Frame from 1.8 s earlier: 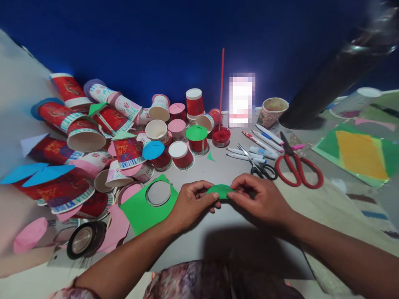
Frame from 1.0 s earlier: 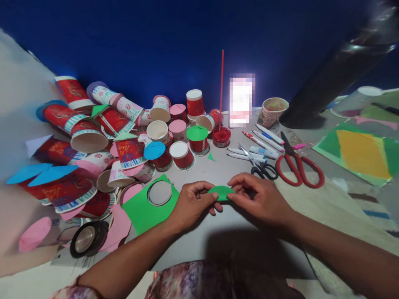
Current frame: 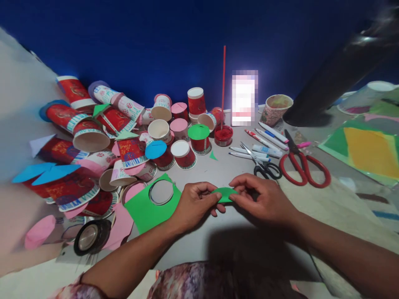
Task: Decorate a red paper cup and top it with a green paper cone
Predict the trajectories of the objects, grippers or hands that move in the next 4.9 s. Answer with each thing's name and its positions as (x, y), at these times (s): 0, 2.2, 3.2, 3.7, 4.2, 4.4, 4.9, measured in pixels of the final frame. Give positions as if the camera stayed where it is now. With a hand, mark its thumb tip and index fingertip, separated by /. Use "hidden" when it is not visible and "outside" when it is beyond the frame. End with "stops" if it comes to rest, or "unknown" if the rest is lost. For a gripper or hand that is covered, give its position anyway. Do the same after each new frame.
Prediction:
green paper circle: (224, 194) (228, 207) (227, 196) (208, 174) (198, 170) stops
small black-handled scissors: (260, 164) (260, 164) (260, 164) (257, 165) (244, 173) (232, 190) (228, 195)
left hand: (227, 194)/(222, 198) (224, 215)/(221, 216) (225, 192)/(222, 199) (208, 170)/(207, 180) (200, 168)/(199, 172) (197, 169)/(196, 172) (197, 171)/(196, 174)

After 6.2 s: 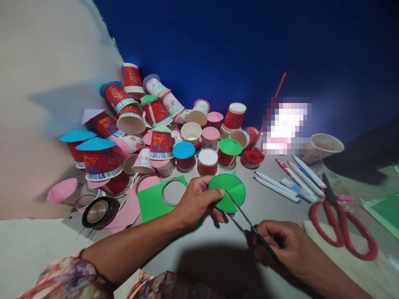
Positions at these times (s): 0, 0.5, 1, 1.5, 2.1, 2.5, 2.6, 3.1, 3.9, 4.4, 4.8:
green paper circle: (227, 193) (228, 194) (228, 195) (225, 187) (234, 197) (248, 227) (247, 227) (250, 227) (246, 236) (242, 237) (243, 237)
small black-handled scissors: (254, 230) (255, 230) (255, 232) (269, 206) (282, 205) stops
left hand: (230, 193)/(232, 193) (231, 194)/(233, 196) (230, 196)/(232, 199) (231, 188)/(225, 191) (246, 204)/(236, 199) (251, 212)/(244, 204) (251, 211)/(240, 207) (252, 217)/(239, 214) (252, 226)/(244, 222) (249, 226)/(240, 226) (250, 227)/(241, 227)
right hand: (253, 250)/(265, 254) (252, 250)/(264, 256) (253, 254)/(264, 255) (272, 221)/(279, 212) (259, 221)/(258, 218) (257, 235)/(268, 243) (258, 230)/(267, 239) (260, 220)/(261, 227) (254, 228)/(253, 235) (251, 230)/(249, 237) (251, 231)/(253, 240)

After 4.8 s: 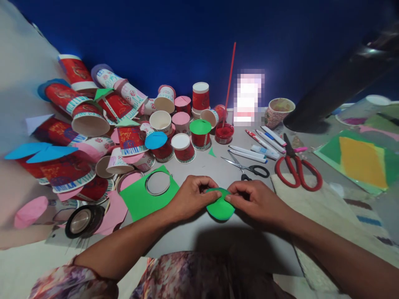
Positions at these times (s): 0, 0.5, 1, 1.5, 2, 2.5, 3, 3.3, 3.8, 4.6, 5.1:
green paper circle: (221, 204) (220, 203) (223, 202) (220, 193) (221, 195) (220, 196) (221, 198) (222, 195) (219, 192) (215, 189) (218, 191)
left hand: (224, 194)/(219, 196) (222, 192)/(217, 196) (224, 191)/(217, 195) (220, 182)/(213, 189) (222, 183)/(217, 191) (224, 188)/(219, 192) (223, 188)/(219, 194) (224, 192)/(221, 192) (220, 187)/(218, 191) (214, 181)/(214, 181) (215, 181)/(217, 178)
right hand: (227, 197)/(230, 204) (225, 199)/(230, 205) (223, 199)/(234, 203) (225, 187)/(231, 195) (225, 189)/(232, 198) (225, 192)/(233, 201) (226, 188)/(227, 196) (229, 186)/(232, 195) (228, 187)/(226, 189) (224, 194)/(223, 195) (218, 206)/(215, 191)

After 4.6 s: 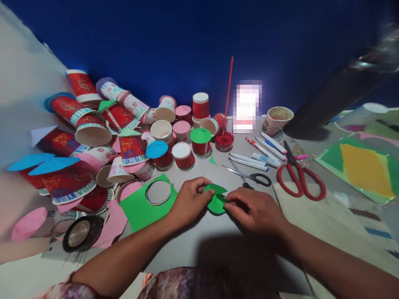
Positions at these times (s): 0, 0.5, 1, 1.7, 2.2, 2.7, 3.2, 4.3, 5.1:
green paper circle: (216, 199) (220, 201) (218, 194) (214, 193) (214, 191) (217, 193) stops
white and blue glue tube: (264, 158) (264, 158) (264, 158) (264, 158) (264, 158) (265, 157) (248, 179) (226, 192) (217, 192)
left hand: (216, 191)/(216, 191) (217, 190)/(218, 188) (220, 208)/(227, 205) (215, 206)/(215, 213) (208, 208)/(219, 209) (210, 204)/(217, 206) (213, 208)/(218, 206) (213, 207)/(216, 207) (213, 208)/(215, 207)
right hand: (226, 205)/(225, 205) (220, 216)/(217, 201) (214, 218)/(216, 201) (218, 220)/(215, 203) (272, 165)/(263, 157) (271, 162)/(269, 159) (252, 181)/(246, 176) (227, 194)/(228, 193) (221, 193)/(222, 191)

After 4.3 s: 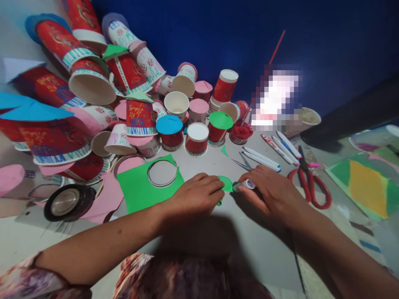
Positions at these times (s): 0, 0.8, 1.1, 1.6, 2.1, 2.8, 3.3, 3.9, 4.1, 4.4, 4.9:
green paper circle: (224, 185) (223, 185) (225, 186) (223, 185) (224, 185) (224, 187) (224, 188) (224, 195) (225, 196) (224, 195) (227, 199)
white and blue glue tube: (246, 184) (240, 183) (248, 181) (239, 185) (243, 186) (268, 155) (277, 151) stops
left hand: (217, 196)/(221, 197) (218, 198)/(219, 197) (217, 199)/(218, 199) (217, 199)/(218, 198) (218, 197)/(220, 197) (213, 193)/(229, 173) (214, 196)/(230, 177) (221, 185)/(223, 170) (226, 186)/(224, 178) (227, 186)/(222, 178) (228, 187)/(231, 185)
right hand: (239, 187)/(239, 186) (235, 184)/(234, 183) (241, 180)/(242, 182) (234, 185)/(235, 184) (239, 186)/(240, 185) (272, 160)/(268, 154) (261, 169)/(263, 172) (234, 191)/(237, 195) (235, 188)/(237, 195) (238, 188)/(236, 193) (234, 189)/(232, 189)

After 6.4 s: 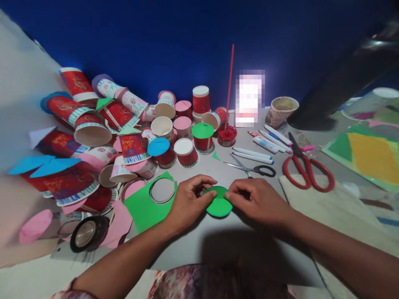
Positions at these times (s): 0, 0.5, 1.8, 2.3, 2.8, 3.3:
green paper circle: (219, 202) (219, 204) (221, 198) (226, 196) (222, 194) (219, 202)
left hand: (218, 192)/(217, 184) (221, 192)/(219, 199) (220, 191)/(221, 194) (223, 201)/(227, 189) (215, 193)/(220, 186) (220, 191)/(219, 202)
right hand: (227, 194)/(233, 202) (225, 194)/(231, 201) (227, 192)/(231, 195) (233, 191)/(233, 193) (233, 190)/(233, 196) (226, 193)/(234, 204)

